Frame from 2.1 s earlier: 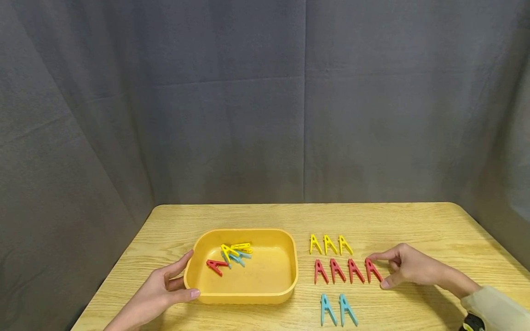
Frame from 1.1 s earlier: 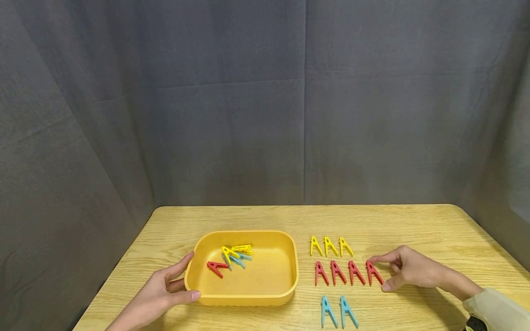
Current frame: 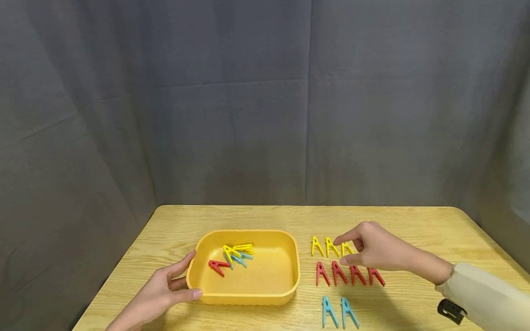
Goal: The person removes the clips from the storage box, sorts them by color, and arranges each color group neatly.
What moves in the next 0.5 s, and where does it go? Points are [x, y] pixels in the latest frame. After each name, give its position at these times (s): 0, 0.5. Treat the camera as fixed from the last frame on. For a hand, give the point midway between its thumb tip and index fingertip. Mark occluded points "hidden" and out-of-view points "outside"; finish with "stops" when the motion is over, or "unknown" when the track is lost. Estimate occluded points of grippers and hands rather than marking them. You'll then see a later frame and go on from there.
right hand: [332, 249] [286, 245]

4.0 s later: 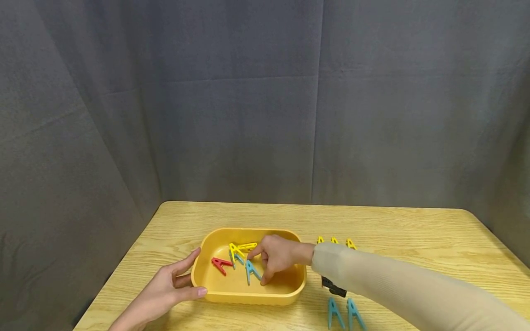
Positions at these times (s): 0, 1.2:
blue plastic clip: [252, 270] [260, 260]
right hand: [255, 266] [263, 255]

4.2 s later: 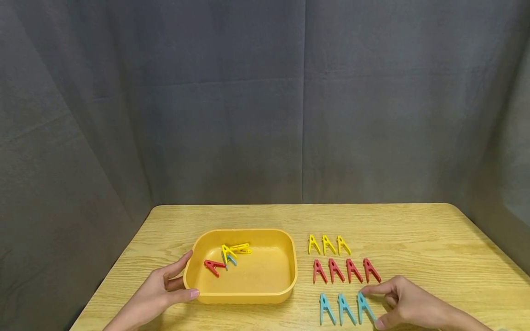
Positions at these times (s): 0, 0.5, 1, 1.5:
right hand: [362, 298] [361, 297] [361, 297] [345, 281]

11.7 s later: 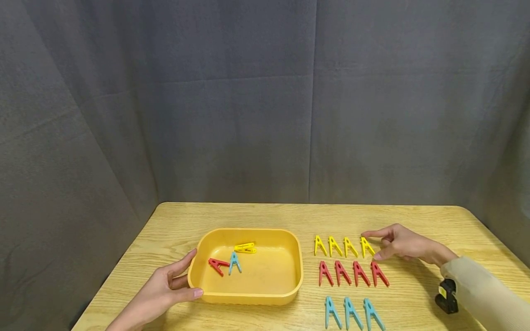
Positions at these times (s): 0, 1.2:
right hand: [364, 240] [300, 235]

